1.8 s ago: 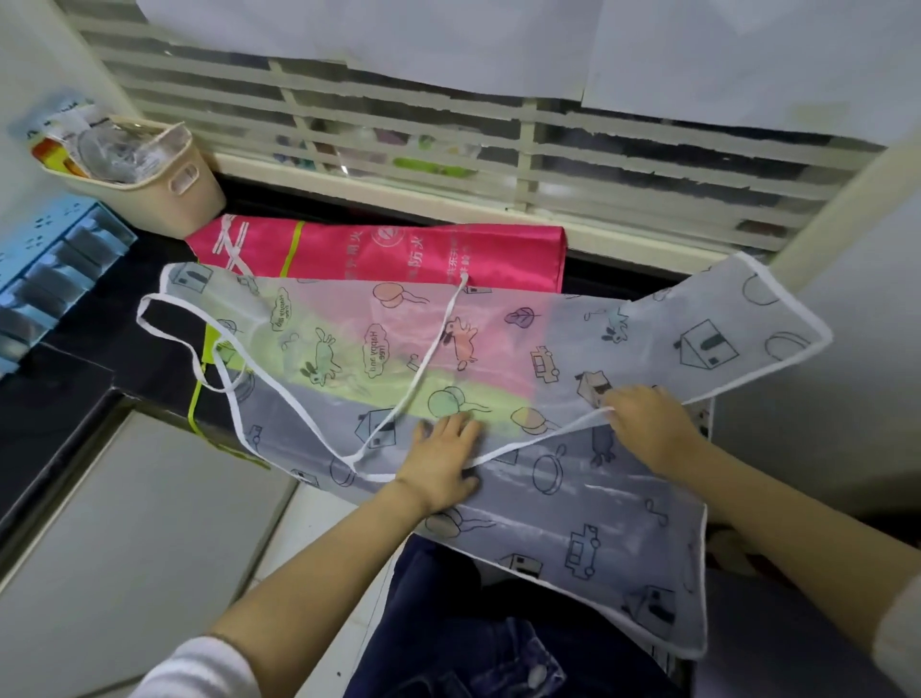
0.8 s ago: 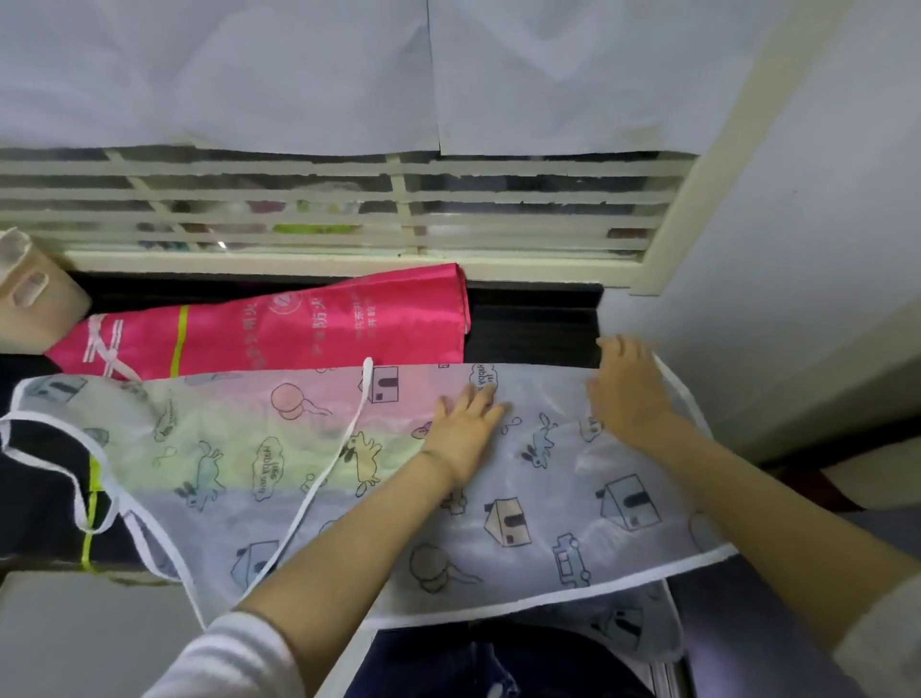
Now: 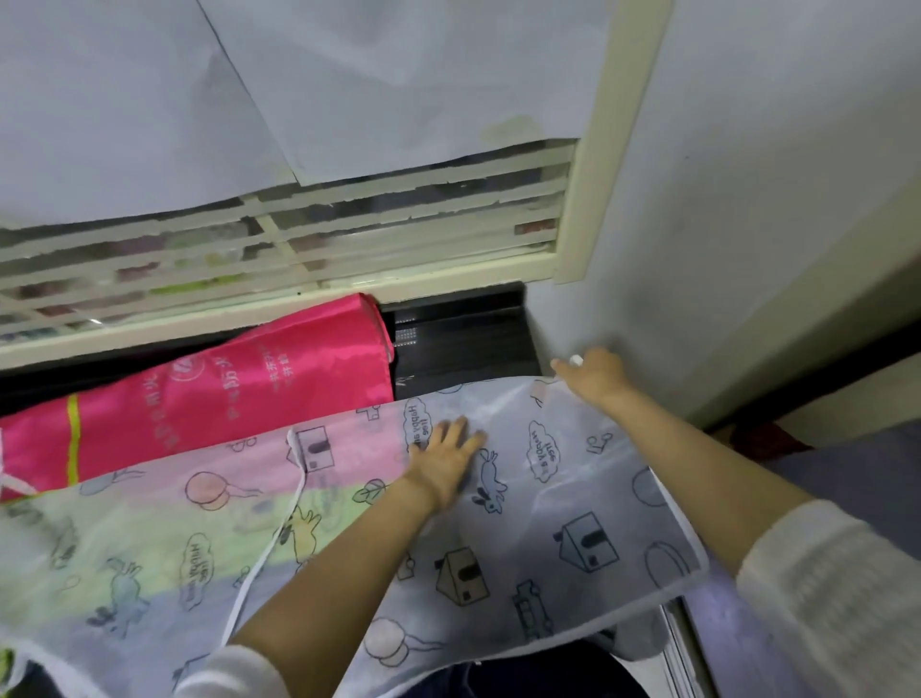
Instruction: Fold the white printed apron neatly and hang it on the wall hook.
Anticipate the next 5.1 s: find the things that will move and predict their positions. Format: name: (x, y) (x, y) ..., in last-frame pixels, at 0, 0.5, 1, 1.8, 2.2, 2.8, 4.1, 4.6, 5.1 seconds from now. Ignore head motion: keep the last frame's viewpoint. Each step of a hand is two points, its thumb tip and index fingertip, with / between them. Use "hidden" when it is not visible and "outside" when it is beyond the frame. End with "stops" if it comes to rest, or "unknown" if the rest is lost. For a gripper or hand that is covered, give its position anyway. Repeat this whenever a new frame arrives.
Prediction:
white translucent printed apron: (338, 533) (346, 521) (335, 540) (319, 450) (332, 465) (337, 486) (329, 498) stops
left hand: (457, 480)/(481, 426) (469, 471)/(484, 424) (312, 433)/(329, 400) (389, 452)/(393, 421) (443, 553)/(448, 491) (373, 600)/(400, 568) (413, 604)/(418, 575) (417, 623)/(414, 596) (355, 632)/(360, 628)
right hand: (555, 361)/(574, 371) (634, 377)/(621, 373) (515, 392)/(496, 360) (457, 452)/(443, 408) (524, 529)/(516, 482) (565, 579)/(531, 560) (590, 645)/(557, 615) (464, 600)/(435, 556) (461, 562)/(430, 552)

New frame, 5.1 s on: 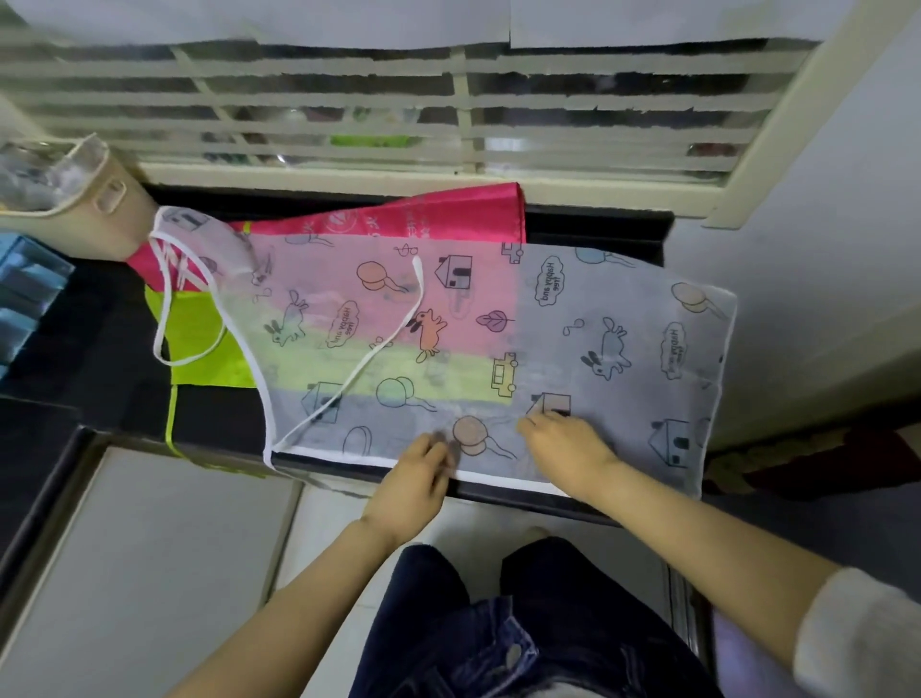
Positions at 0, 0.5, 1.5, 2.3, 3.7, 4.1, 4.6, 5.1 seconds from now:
white translucent printed apron: (446, 353) (432, 352) (417, 352) (425, 367) (383, 320) (336, 313) (343, 303) (362, 308)
left hand: (444, 466)/(447, 465) (310, 436)/(316, 390) (293, 429)/(270, 445) (286, 418)/(269, 429) (164, 253)/(166, 247) (183, 253)/(190, 237) (173, 238)/(167, 241) (160, 259)/(155, 255)
right hand: (550, 441)/(520, 426) (425, 435)/(386, 395) (401, 425)/(397, 398) (377, 393)/(372, 368) (239, 294)/(270, 284) (214, 273)/(222, 268) (245, 250)/(243, 242) (243, 275)/(249, 262)

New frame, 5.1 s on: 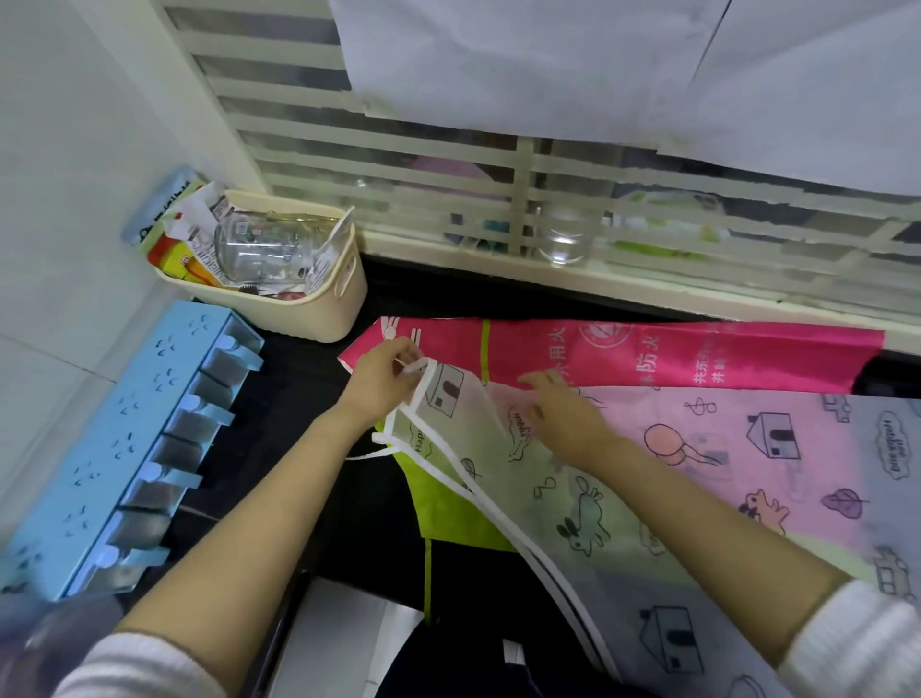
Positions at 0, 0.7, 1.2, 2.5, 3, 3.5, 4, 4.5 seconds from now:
white translucent printed apron: (763, 504) (742, 490) (740, 508) (705, 513) (728, 528) (739, 527) (764, 554) (759, 558)
left hand: (421, 369)/(422, 368) (361, 364)/(383, 340) (430, 422)/(442, 387) (428, 473)/(427, 427) (409, 475)/(418, 426) (654, 658)/(662, 594) outside/(783, 657) outside/(834, 679)
right hand: (525, 401)/(517, 378) (560, 386)/(542, 352) (525, 443)/(506, 393) (467, 469)/(440, 422) (560, 515)/(574, 503) (725, 590)/(692, 561) outside/(874, 692) outside

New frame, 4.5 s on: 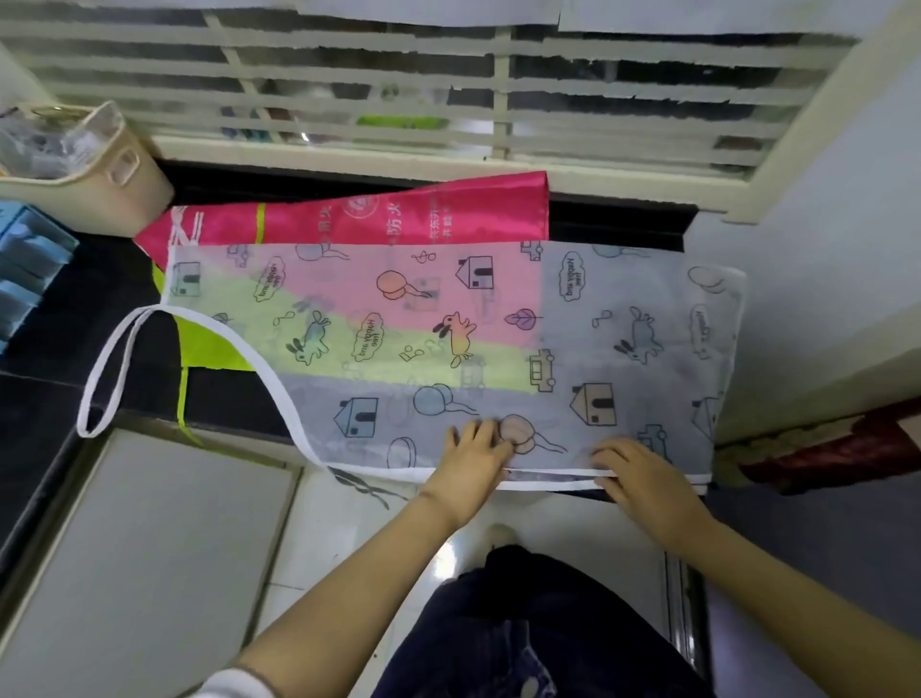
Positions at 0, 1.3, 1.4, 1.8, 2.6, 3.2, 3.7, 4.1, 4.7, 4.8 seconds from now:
white translucent printed apron: (453, 357) (451, 367) (452, 374) (445, 394) (464, 350) (460, 380) (446, 401) (446, 414) (463, 314) (455, 311)
left hand: (499, 461)/(504, 439) (469, 476)/(511, 445) (466, 483)/(513, 447) (436, 504)/(476, 472) (459, 387)/(473, 391) (554, 469)/(600, 457) (518, 496)/(538, 501) (519, 510)/(515, 521) (548, 341)/(539, 352) (547, 336)/(537, 349)
right hand: (602, 492)/(593, 470) (597, 487)/(590, 475) (618, 502)/(605, 489) (703, 611)/(666, 556) (725, 429)/(717, 431) (700, 532)/(689, 507) (752, 605)/(732, 543) (760, 594)/(745, 568) (662, 373)/(624, 339) (631, 369)/(594, 313)

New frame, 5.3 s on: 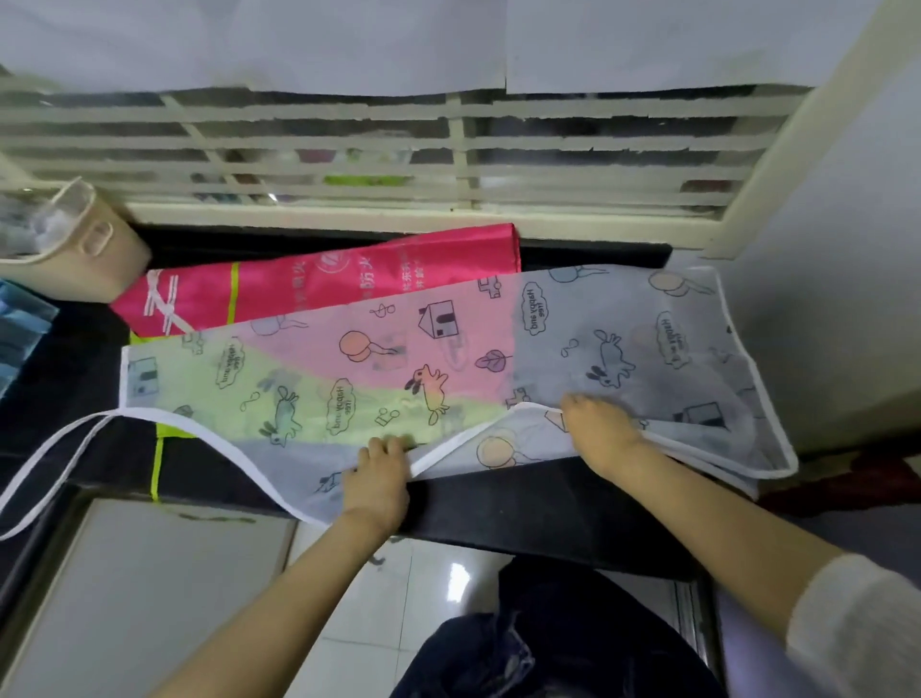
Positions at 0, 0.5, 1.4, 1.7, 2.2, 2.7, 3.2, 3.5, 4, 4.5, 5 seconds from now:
white translucent printed apron: (429, 386) (427, 418) (395, 456) (401, 390) (391, 352) (398, 353) (394, 356) (393, 358) (399, 340) (392, 343) (393, 349)
left hand: (384, 479)/(396, 443) (301, 542)/(330, 489) (250, 474)/(249, 499) (249, 398)/(259, 397) (249, 358)/(259, 336) (283, 335)/(276, 341) (265, 346)/(276, 334) (270, 348)/(279, 333) (280, 337)/(268, 350) (237, 422)/(214, 419) (285, 433)/(295, 404)
right hand: (585, 415)/(571, 402) (593, 476)/(588, 465) (635, 459)/(627, 456) (604, 362)/(589, 346) (543, 284)/(533, 269) (476, 288)/(476, 271) (433, 328)/(433, 310) (429, 319)/(426, 317) (353, 362)/(332, 332) (352, 365)/(331, 336) (339, 372)/(315, 342)

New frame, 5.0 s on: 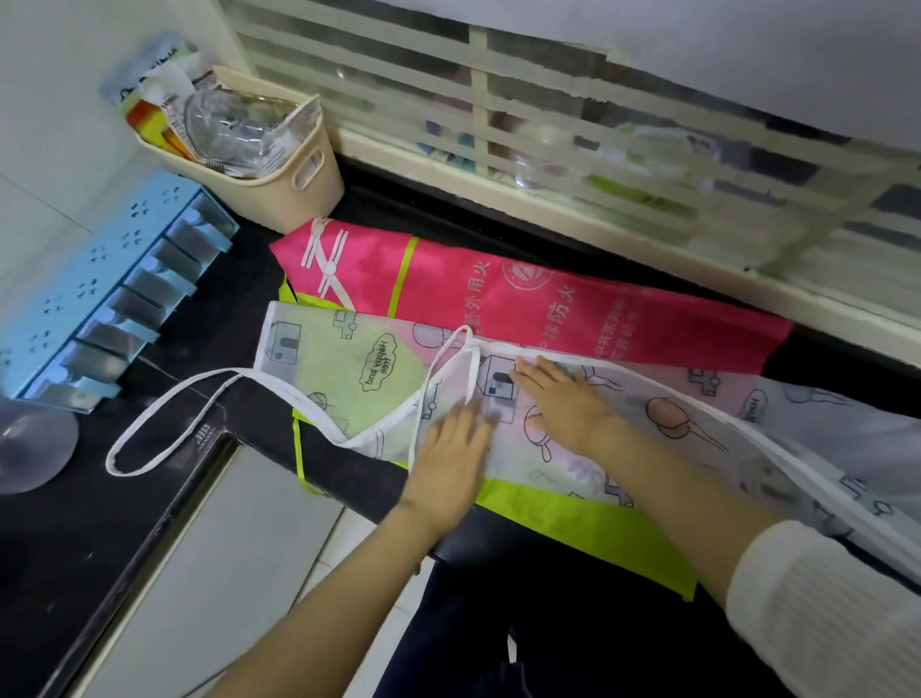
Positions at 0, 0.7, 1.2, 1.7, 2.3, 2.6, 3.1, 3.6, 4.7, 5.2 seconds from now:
white translucent printed apron: (612, 414) (579, 427) (596, 435) (655, 470) (786, 520) (766, 511) (718, 507) (688, 496) (633, 501) (665, 503)
left hand: (463, 467)/(476, 432) (462, 475)/(500, 434) (615, 471)/(684, 436) (833, 469)/(864, 484) outside outside outside (751, 561)/(831, 540) (819, 601)/(841, 552) (837, 543)/(863, 462)
right hand: (531, 412)/(510, 364) (625, 545)/(592, 451) (840, 594)/(841, 528) outside outside outside outside outside outside outside

